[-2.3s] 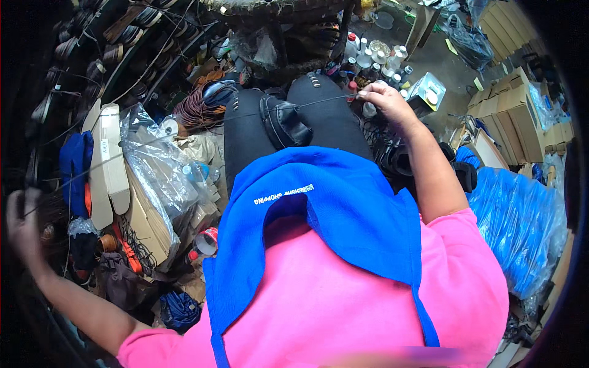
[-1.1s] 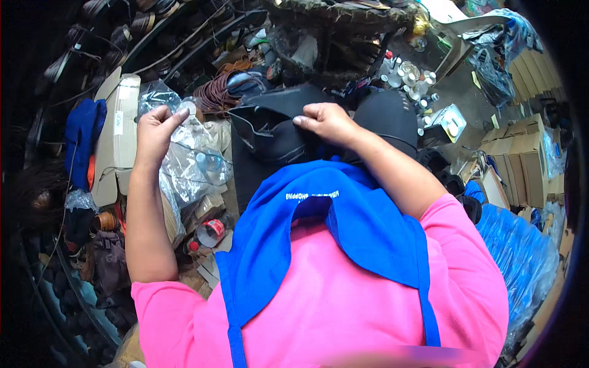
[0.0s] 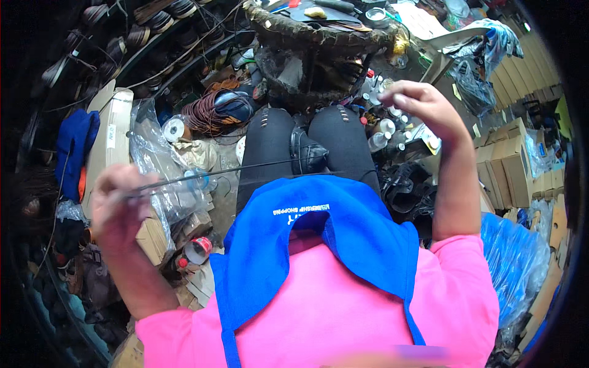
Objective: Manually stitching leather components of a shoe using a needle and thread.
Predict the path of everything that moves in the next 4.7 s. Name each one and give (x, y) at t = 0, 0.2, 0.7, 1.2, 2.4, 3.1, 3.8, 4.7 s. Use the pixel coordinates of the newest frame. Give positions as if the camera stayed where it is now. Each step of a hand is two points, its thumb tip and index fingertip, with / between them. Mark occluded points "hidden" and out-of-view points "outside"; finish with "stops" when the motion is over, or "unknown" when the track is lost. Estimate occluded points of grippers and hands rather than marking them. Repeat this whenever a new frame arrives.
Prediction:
black leather shoe upper: (308, 153) (308, 153) (308, 153) (304, 148) (307, 165) (305, 155) (305, 155) (309, 144)
scissors with dark handles: hidden hidden hidden hidden (347, 157) (345, 150) (368, 86) hidden
needle with black thread: (216, 172) (194, 186) (254, 181) (254, 181) (157, 186) (157, 190) (167, 179) (160, 175)
left hand: (119, 191)/(129, 196) (65, 218)/(78, 232) (94, 172)/(82, 151) (315, 171)/(300, 161) (300, 160)/(293, 156) (295, 156)/(289, 154) (287, 158)/(289, 159) (318, 177)/(317, 171)
right hand: (395, 100)/(383, 100) (366, 92)/(368, 92) (341, 80)/(345, 67) (339, 66)/(343, 62) (375, 181)/(372, 146) (372, 178)/(374, 153) (367, 95)/(377, 92) (343, 77)/(340, 64)

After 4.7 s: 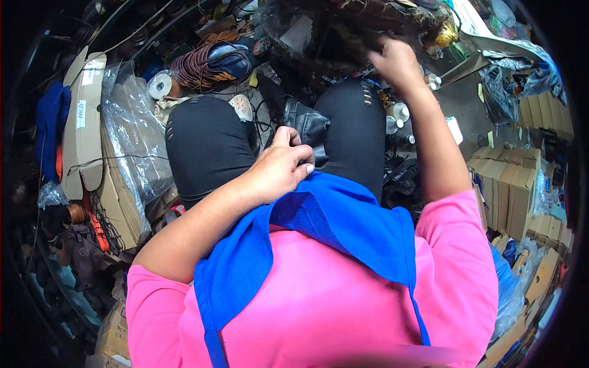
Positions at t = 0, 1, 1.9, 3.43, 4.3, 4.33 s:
black leather shoe upper: (305, 127) (222, 54) (225, 79) stops
needle with black thread: (129, 157) (122, 179) (195, 65) (249, 141) (250, 134) (250, 134)
left hand: (308, 171)/(308, 164) (88, 216)/(89, 206) (146, 138)/(157, 132) (240, 171)/(236, 164) (229, 152)/(225, 152) (229, 155)/(227, 155)
right hand: (363, 51)/(362, 35) (236, 79)/(206, 46) outside (259, 163)/(244, 143) (254, 145)/(250, 141) (255, 145)/(251, 141)

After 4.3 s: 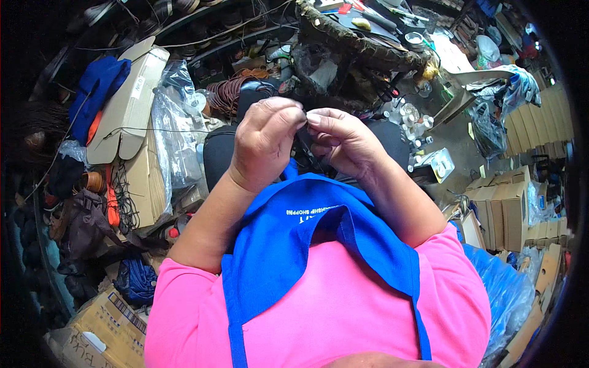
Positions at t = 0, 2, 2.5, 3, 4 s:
needle with black thread: (306, 117) (303, 86) (306, 108) (337, 107) (395, 196)
right hand: (315, 115)/(308, 118) (442, 142)/(438, 142) (474, 174)/(471, 173) (513, 173)/(510, 171) (497, 132)/(494, 124)

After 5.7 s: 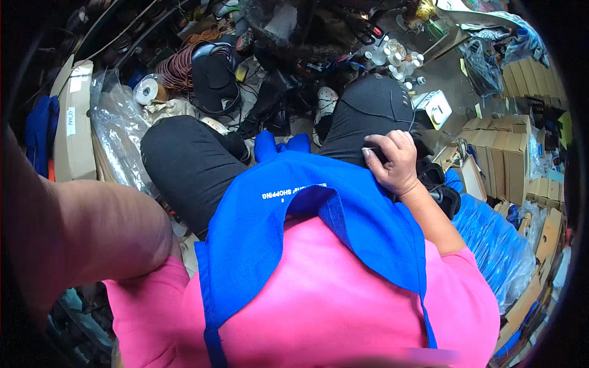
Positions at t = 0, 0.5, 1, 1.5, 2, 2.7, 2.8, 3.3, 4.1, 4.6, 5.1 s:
black leather shoe upper: (268, 101) (268, 101) (267, 102) (255, 82) (196, 60) (185, 116) (198, 123) (200, 110) (155, 105) (172, 177) (218, 143)
needle with black thread: (382, 115) (377, 115) (371, 118) (363, 106) (363, 105) (348, 94) (351, 96) (343, 86) (256, 78) (377, 96) (339, 172)
right hand: (368, 151)/(371, 140) (370, 148)/(371, 136) (380, 149)/(379, 135) (371, 137)/(372, 122) (373, 112)/(378, 97) (211, 113)/(223, 92) (224, 117)/(239, 98) (222, 113)/(230, 91) (227, 118)/(252, 110) (244, 236)/(262, 206) (284, 134)/(267, 139)

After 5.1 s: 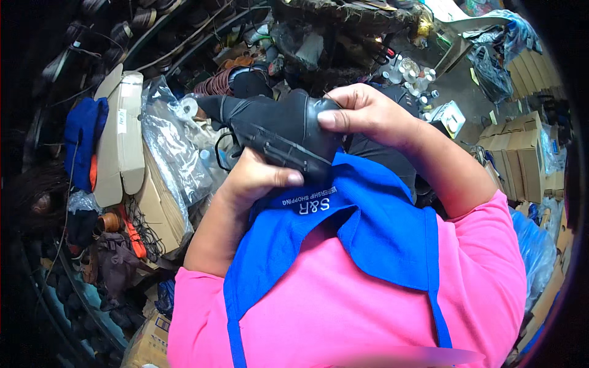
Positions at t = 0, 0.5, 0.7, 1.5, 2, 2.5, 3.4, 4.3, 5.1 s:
black leather shoe upper: (279, 133) (285, 136) (306, 140) (333, 93) (334, 93) (334, 110) (339, 118) (341, 114) (337, 38)
needle with black thread: (368, 149) (368, 139) (368, 136) (367, 126) (381, 125) (376, 129) (376, 131) (372, 135) (393, 115)
left hand: (298, 182)/(305, 125) (290, 213)/(294, 120) (287, 180)/(291, 101) (296, 43)/(336, 63) (322, 54)/(346, 68) (316, 69)/(345, 88) (326, 75)/(355, 98) (330, 76)/(352, 96) outside
right hand: (330, 121)/(316, 130) (362, 176)/(352, 160) (372, 161)/(360, 161) (353, 75)/(339, 85) (390, 91)/(376, 89) (359, 108)/(347, 102) (367, 117)/(355, 112) (353, 116)/(341, 108) outside

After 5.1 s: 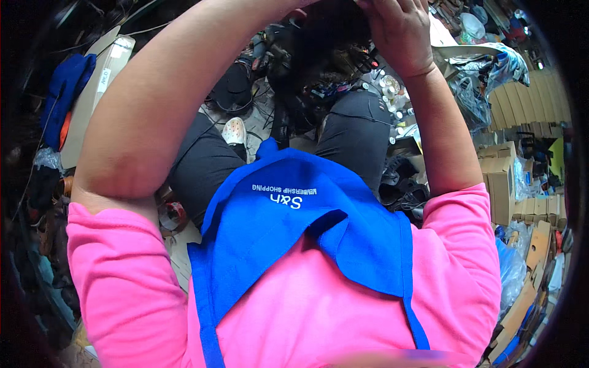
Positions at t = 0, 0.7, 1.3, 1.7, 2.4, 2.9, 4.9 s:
black leather shoe upper: (327, 28) (276, 72) (229, 80) (268, 66) (310, 80) (309, 84) (289, 96)
needle with black thread: (368, 101) (393, 68) (335, 86) (321, 92) (328, 88) (323, 92) (282, 107)
left hand: outside (267, 42)/(263, 52) (206, 58)/(203, 65) (260, 55)/(262, 53) (306, 81)/(308, 71) (306, 90)/(309, 77) (270, 108)/(276, 95)

